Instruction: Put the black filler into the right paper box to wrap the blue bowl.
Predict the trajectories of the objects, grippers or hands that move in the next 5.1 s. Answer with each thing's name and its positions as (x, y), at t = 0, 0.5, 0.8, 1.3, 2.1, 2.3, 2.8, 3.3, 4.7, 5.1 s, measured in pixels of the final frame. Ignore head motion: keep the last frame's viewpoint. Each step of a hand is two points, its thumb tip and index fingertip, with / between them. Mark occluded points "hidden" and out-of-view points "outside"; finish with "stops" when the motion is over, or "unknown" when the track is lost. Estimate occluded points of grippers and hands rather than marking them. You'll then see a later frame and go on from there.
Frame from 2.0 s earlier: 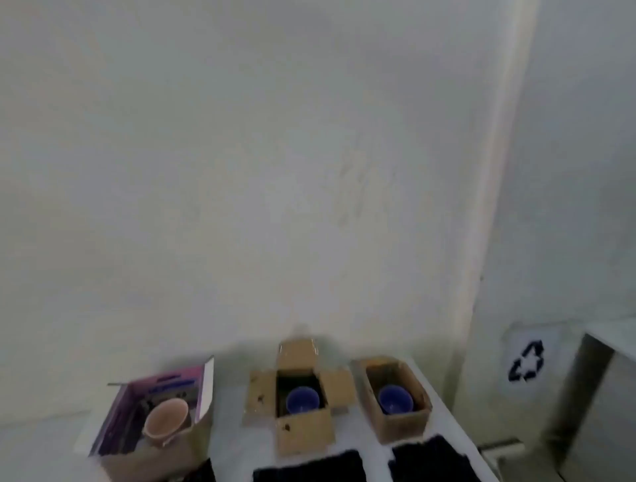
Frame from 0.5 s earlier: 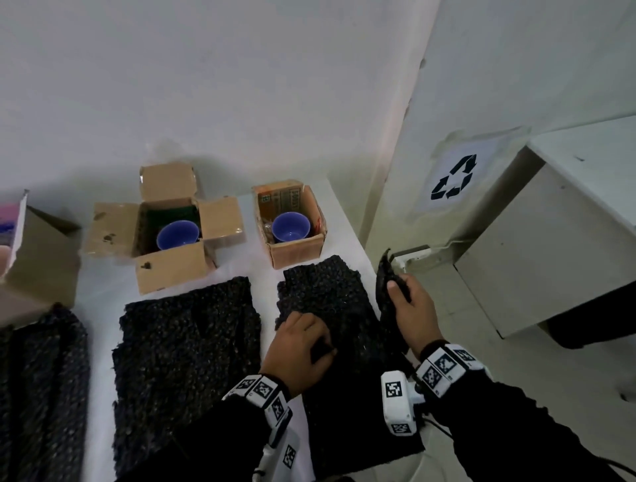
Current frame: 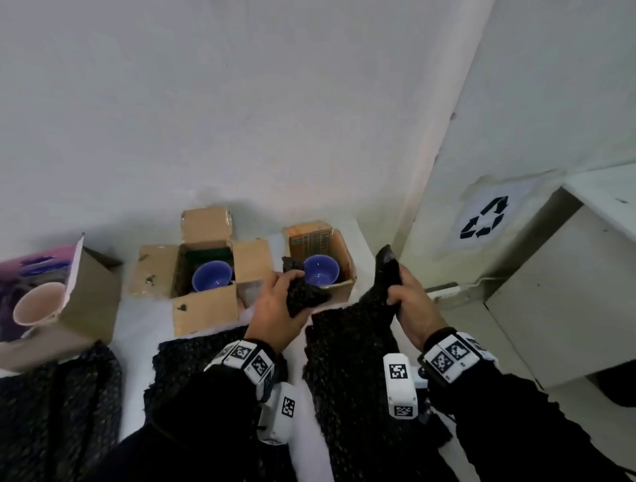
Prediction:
black filler sheet: (353, 310) (326, 231) (320, 235) (312, 244) stops
black filler sheet: hidden hidden hidden hidden hidden hidden (348, 367) (357, 368) (318, 255) (302, 269)
left hand: (312, 310)/(303, 277) (299, 245)/(293, 238) (301, 251)/(300, 246) (298, 245)/(295, 250) (308, 256)/(290, 267) (297, 260)/(289, 270) (312, 317)/(318, 312) (337, 394)/(338, 357) (290, 263)/(300, 257) (292, 250)/(294, 249)
right hand: (385, 298)/(376, 271) (342, 231)/(351, 217) (329, 248)/(330, 239) (335, 255)/(328, 243) (335, 249)/(335, 252) (334, 251)/(334, 254) (376, 338)/(373, 333) (380, 398)/(384, 392) (332, 278)/(333, 258) (310, 285)/(299, 273)

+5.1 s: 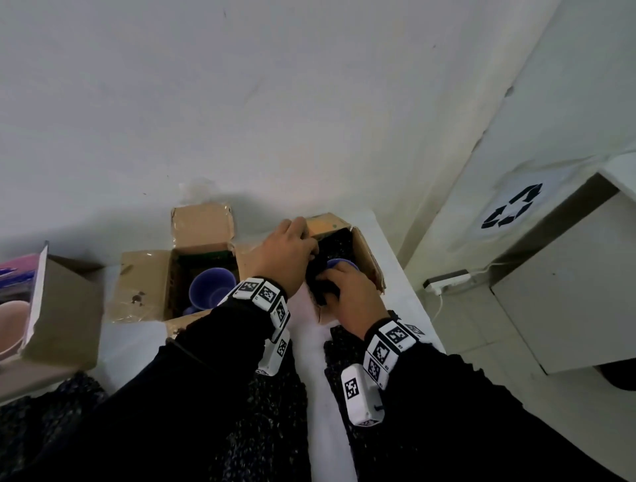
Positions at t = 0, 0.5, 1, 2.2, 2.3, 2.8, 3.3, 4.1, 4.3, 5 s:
black filler sheet: (320, 278) (315, 281) (321, 285) (319, 284) (318, 284) (313, 284) (314, 286) (314, 284) (309, 269) (309, 269)
black filler sheet: hidden hidden hidden hidden hidden hidden hidden hidden (378, 391) (390, 369)
left hand: (308, 256)/(310, 254) (307, 263)/(300, 266) (314, 278)/(307, 270) (298, 287)/(313, 269) (296, 286)/(309, 273) (294, 288)/(301, 279) (296, 293)/(304, 288) (319, 310)/(310, 297) (320, 314)/(322, 298) (410, 448)/(369, 368)
right hand: (330, 297)/(316, 281) (320, 285)/(315, 287) (331, 292)/(318, 279) (330, 294)/(322, 277) (332, 291)/(320, 282) (324, 293)/(315, 294) (335, 312)/(328, 309) (342, 318)/(331, 296) (368, 336)/(373, 325) (393, 352)/(409, 358)

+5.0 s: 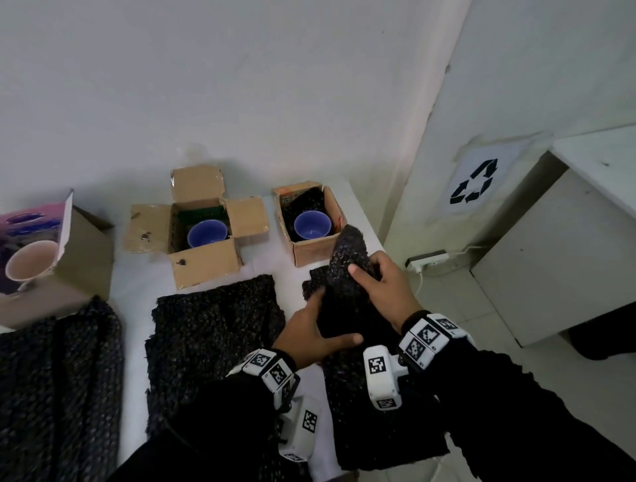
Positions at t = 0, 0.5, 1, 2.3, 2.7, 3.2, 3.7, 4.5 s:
black filler sheet: (348, 283) (345, 286) (332, 279) (324, 208) (331, 218) (336, 223) (338, 227) (341, 237)
small narrow cardboard box: (309, 225) (309, 225) (309, 225) (309, 225) (317, 223) (320, 220) (323, 220) (331, 220)
left hand: (360, 335)/(334, 288) (300, 269)/(306, 274) (299, 275)/(306, 265) (327, 241)/(334, 237) (311, 251)/(323, 238) (303, 251)/(318, 234) (323, 254)/(319, 242) (315, 252)/(317, 246)
right hand: (349, 268)/(362, 273) (386, 259)/(361, 241) (340, 301)/(334, 278) (323, 204)/(326, 213) (331, 218)/(328, 211) (332, 240)/(340, 223) (334, 238)/(341, 227) (342, 246)/(341, 239)

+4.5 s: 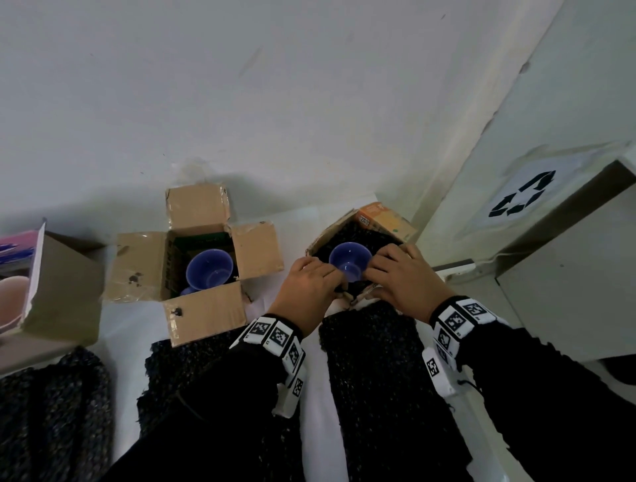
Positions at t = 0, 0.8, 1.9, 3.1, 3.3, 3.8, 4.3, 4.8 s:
black filler sheet: (370, 278) (379, 266) (366, 251) (366, 251) (366, 251) (366, 251) (366, 251) hidden
black filler sheet: (383, 363) (383, 363) (383, 363) (379, 372) (375, 374) (376, 339) (370, 308) (359, 250)
small narrow cardboard box: (358, 255) (358, 256) (343, 247) stops
left hand: (338, 296)/(341, 291) (346, 305)/(346, 299) (317, 284)/(316, 277) (362, 388)/(352, 317) (352, 370)/(356, 337) (365, 355)/(355, 326) (359, 325)/(338, 306) (323, 263)/(329, 245)
right hand: (371, 291)/(369, 279) (406, 273)/(393, 262) (363, 296)/(352, 269) (397, 359)/(394, 354) (388, 352)/(378, 346) (401, 343)/(392, 331) (385, 315)/(387, 308) (377, 252)/(372, 239)

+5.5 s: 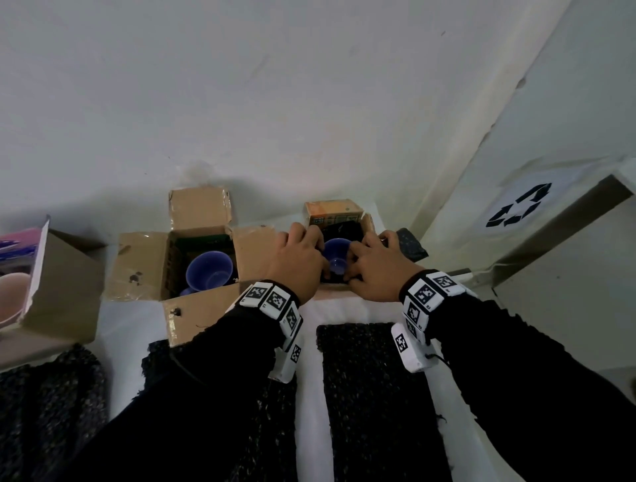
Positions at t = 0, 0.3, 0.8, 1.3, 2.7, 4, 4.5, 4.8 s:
black filler sheet: (350, 271) (350, 273) (344, 275) (340, 275) (341, 275) (342, 276) (332, 278) (334, 277)
left hand: (327, 267)/(327, 263) (322, 263)/(315, 260) (311, 254)/(314, 254) (325, 271)/(311, 273) (328, 281)/(320, 272) (316, 288)/(320, 275) (305, 295)/(313, 280) (323, 287)/(316, 275)
right hand: (348, 277)/(346, 276) (349, 272)/(351, 275) (366, 263)/(361, 252) (361, 267)/(362, 265) (374, 270)/(377, 279) (381, 277)/(368, 274) (348, 283)/(334, 274) (354, 282)/(342, 276)

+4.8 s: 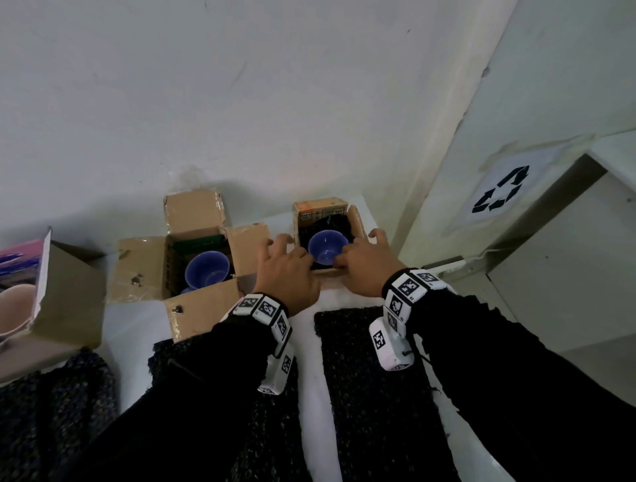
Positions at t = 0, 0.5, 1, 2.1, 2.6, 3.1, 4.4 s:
long black filler sheet: (384, 396) (384, 396) (384, 396) (372, 358) (341, 155) (327, 233) (324, 231)
left hand: (316, 276)/(309, 266) (332, 277)/(318, 236) (318, 278)/(313, 246) (325, 276)/(318, 274) (283, 174)/(300, 134) (308, 274)/(304, 271) (307, 286)/(313, 274)
right hand: (345, 270)/(334, 265) (351, 275)/(353, 244) (354, 277)/(344, 236) (373, 266)/(367, 250) (380, 155)/(365, 125) (354, 271)/(352, 264) (366, 276)/(353, 263)

